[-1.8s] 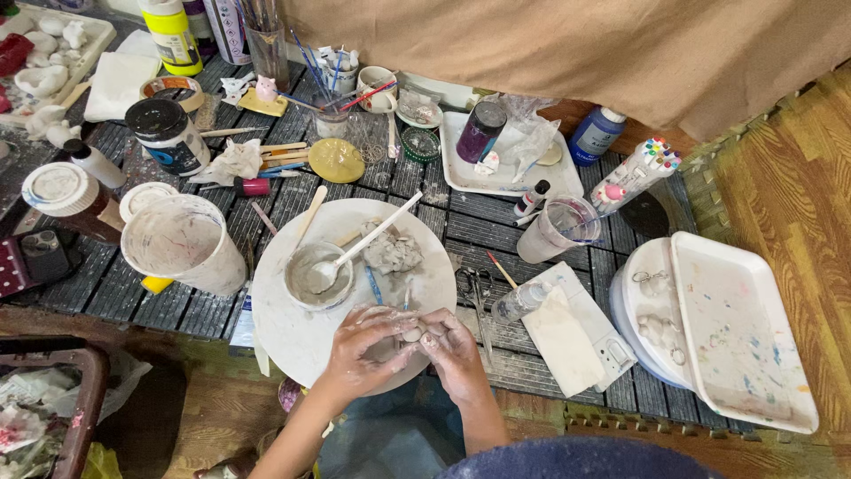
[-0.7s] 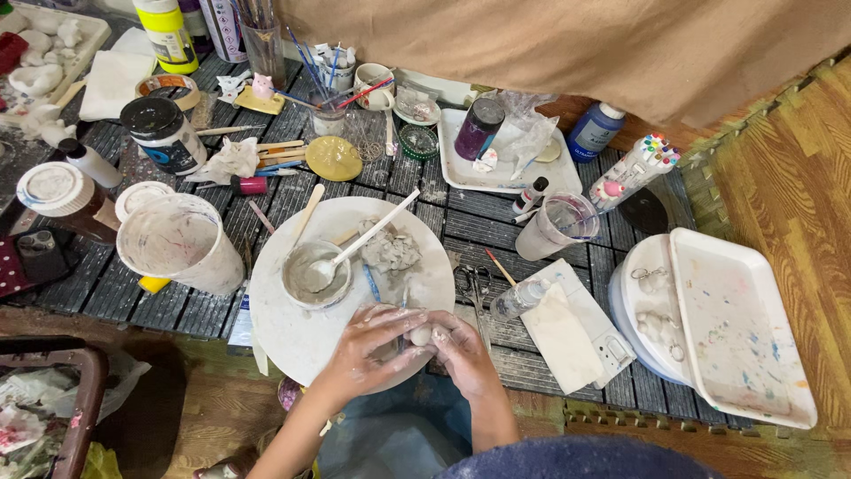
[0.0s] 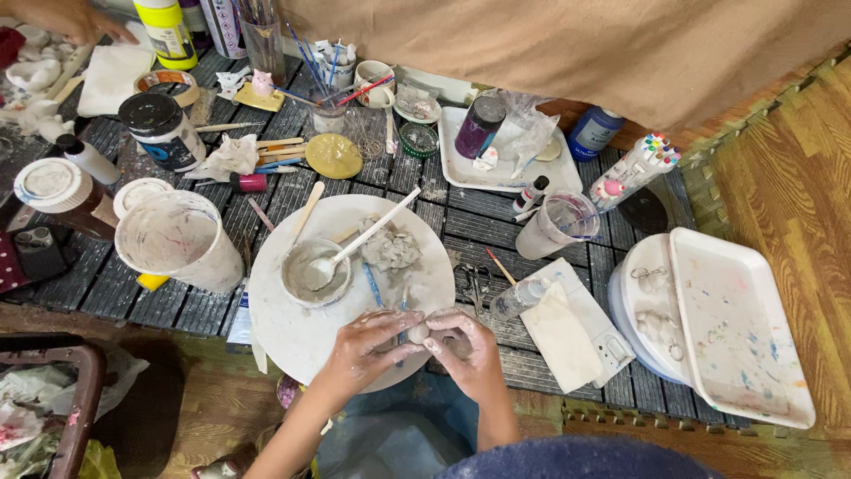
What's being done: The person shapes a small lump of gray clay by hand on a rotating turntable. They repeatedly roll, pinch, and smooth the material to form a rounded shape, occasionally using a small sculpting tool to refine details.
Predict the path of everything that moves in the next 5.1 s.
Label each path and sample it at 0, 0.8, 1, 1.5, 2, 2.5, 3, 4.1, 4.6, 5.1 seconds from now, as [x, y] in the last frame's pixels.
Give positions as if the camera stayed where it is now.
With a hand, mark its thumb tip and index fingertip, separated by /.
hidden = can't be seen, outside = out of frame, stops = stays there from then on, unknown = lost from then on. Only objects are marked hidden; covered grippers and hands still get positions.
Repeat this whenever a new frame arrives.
small gray clay ball: [418, 333] [396, 312] [392, 307] [395, 308] [395, 307] [415, 318] [418, 323] [410, 323] [403, 322] [399, 314]
left hand: [413, 351]/[414, 316] [397, 323]/[388, 303] [396, 319]/[385, 301] [397, 323]/[388, 301] [394, 324]/[390, 295] [408, 341]/[408, 299] [409, 343]/[412, 305] [410, 341]/[405, 302] [400, 336]/[398, 298] [397, 329]/[386, 291]
right hand: [428, 343]/[433, 328] [405, 336]/[413, 310] [396, 342]/[410, 308] [403, 339]/[409, 301] [419, 326]/[416, 295] [429, 325]/[425, 304] [432, 326]/[426, 309] [425, 319]/[415, 307] [421, 314]/[409, 305] [422, 308]/[410, 298]

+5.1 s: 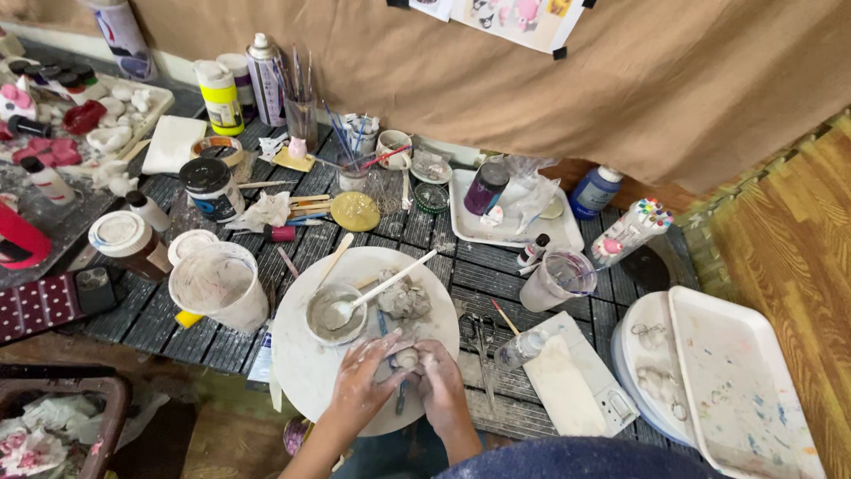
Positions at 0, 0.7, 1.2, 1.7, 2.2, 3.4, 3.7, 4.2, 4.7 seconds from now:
small gray clay ball: [407, 359] [405, 360] [410, 356] [412, 355] [414, 351] [399, 348] stops
right hand: [429, 355]/[418, 344] [411, 373]/[416, 354] [410, 367]/[413, 354] [411, 368]/[419, 354] [425, 364]/[436, 339] [411, 292]/[421, 283] [417, 280]/[418, 273] [423, 297]/[429, 284] [425, 300]/[434, 283]

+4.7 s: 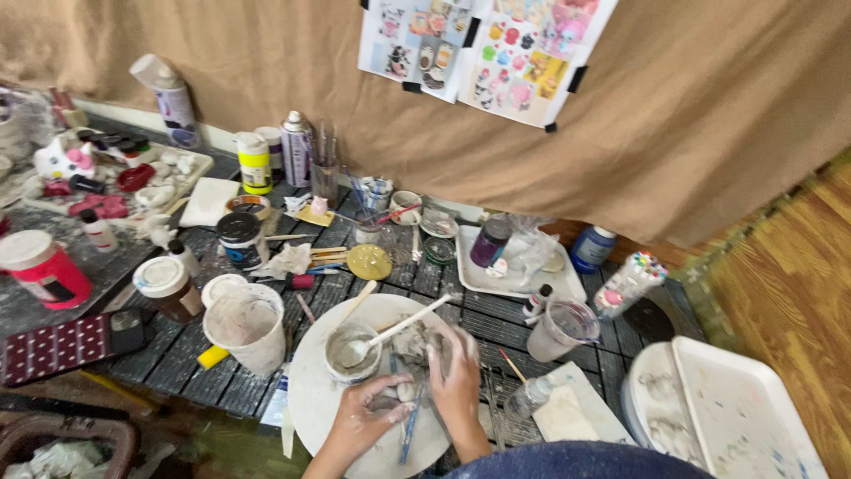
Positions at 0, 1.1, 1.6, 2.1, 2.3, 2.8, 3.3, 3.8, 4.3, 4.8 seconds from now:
right hand: [434, 348]/[444, 332] [432, 364]/[435, 360] [429, 371]/[432, 367] [437, 365]/[438, 356] [429, 370]/[433, 367] [450, 364]/[449, 358] [443, 369]/[442, 369] [446, 368]/[449, 362] [438, 376]/[438, 372] [435, 371]/[436, 370]

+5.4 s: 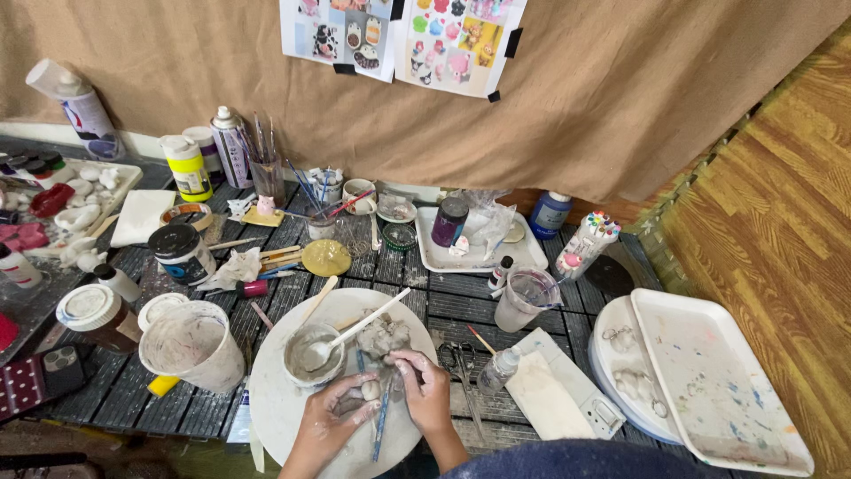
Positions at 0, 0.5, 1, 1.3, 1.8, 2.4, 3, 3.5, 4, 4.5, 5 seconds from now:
small gray clay ball: [370, 390] [365, 387] [340, 408] [330, 403] hidden hidden [305, 385] stops
large rough lump of gray clay: [383, 337] [383, 337] [383, 337] [383, 337] [383, 338] [387, 342] [372, 338] [369, 356] [373, 370] [366, 371] [366, 371]
small pinch of gray clay: [396, 361] [397, 359] [392, 364] [390, 369] [402, 361] hidden hidden hidden [398, 313] [370, 346] [398, 380]
left hand: [373, 409]/[371, 378] [369, 405]/[367, 376] [344, 421]/[335, 392] [339, 419]/[323, 382] [368, 360]/[368, 334] [360, 336]/[368, 312] [358, 335]/[362, 312] [366, 345]/[362, 328] [377, 368]/[357, 352] [363, 365]/[359, 347] [389, 392]/[382, 370]
right hand: [399, 361]/[395, 354] [403, 359]/[396, 353] [397, 366]/[392, 357] [386, 367]/[388, 364] [400, 361]/[403, 353] [403, 357]/[405, 344] [372, 327]/[382, 309] [381, 314]/[386, 318] [397, 312]/[393, 305] [380, 341]/[384, 310] [409, 386]/[407, 365]

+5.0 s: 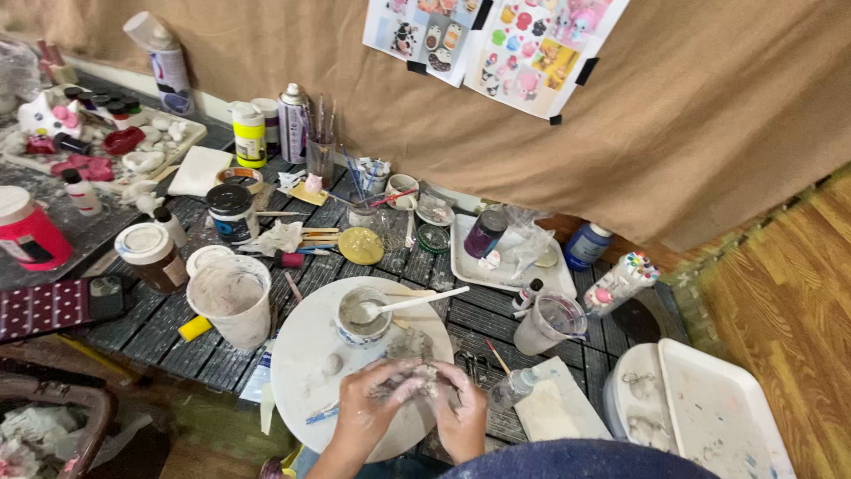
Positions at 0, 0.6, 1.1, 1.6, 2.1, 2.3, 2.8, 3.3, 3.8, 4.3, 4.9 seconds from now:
small pinch of gray clay: [425, 375] [430, 386] [461, 378] [464, 378] [438, 394] [433, 399] [450, 393] [442, 378] [436, 385] [429, 394] [447, 398]
left hand: [418, 383]/[414, 362] [424, 392]/[419, 376] [409, 382]/[407, 367] [414, 390]/[418, 368] [429, 401]/[425, 387] [420, 398]/[417, 387] [411, 397]/[406, 383] [367, 373]/[368, 370] [392, 375]/[383, 340] [416, 397]/[410, 349] [415, 394]/[412, 358]
right hand: [433, 384]/[435, 364] [434, 393]/[435, 378] [463, 382]/[460, 373] [467, 381]/[465, 367] [441, 397]/[438, 388] [433, 403]/[435, 386] [455, 392]/[449, 381] [425, 366]/[436, 365] [438, 387]/[444, 365] [421, 402]/[426, 383] [460, 397]/[452, 387]

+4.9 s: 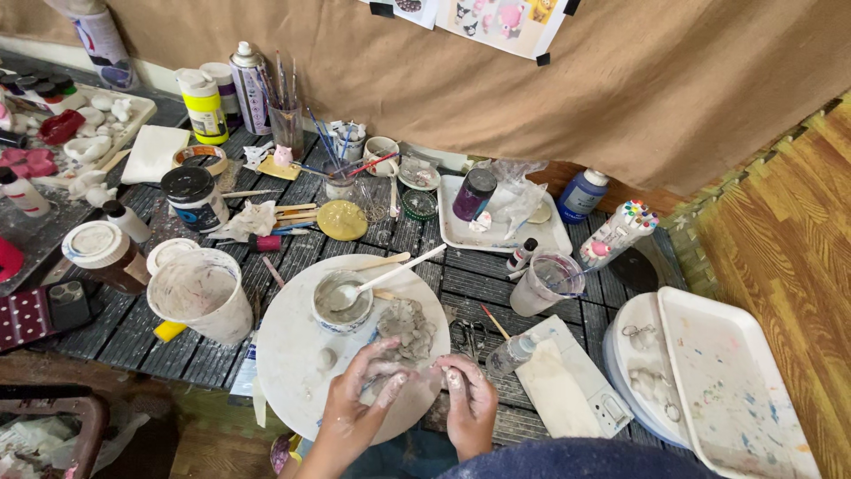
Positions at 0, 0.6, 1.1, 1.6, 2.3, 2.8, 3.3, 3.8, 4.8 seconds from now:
small pinch of gray clay: [439, 374] [454, 370] [443, 373] [424, 375] [420, 381] [425, 383] [443, 385] [434, 379] [439, 387]
left hand: [402, 379]/[395, 341] [413, 366]/[413, 331] [382, 374]/[383, 353] [413, 391]/[415, 366] [409, 391]/[406, 372] [417, 393]/[408, 380] [415, 389]/[413, 355] [417, 399]/[426, 377] [425, 395]/[423, 377]
right hand: [452, 371]/[442, 362] [454, 374]/[453, 365] [440, 372]/[437, 364] [430, 377]/[425, 371] [430, 381]/[421, 367] [435, 382]/[432, 365] [427, 388]/[431, 370] [436, 382]/[432, 374] [437, 384]/[431, 378]

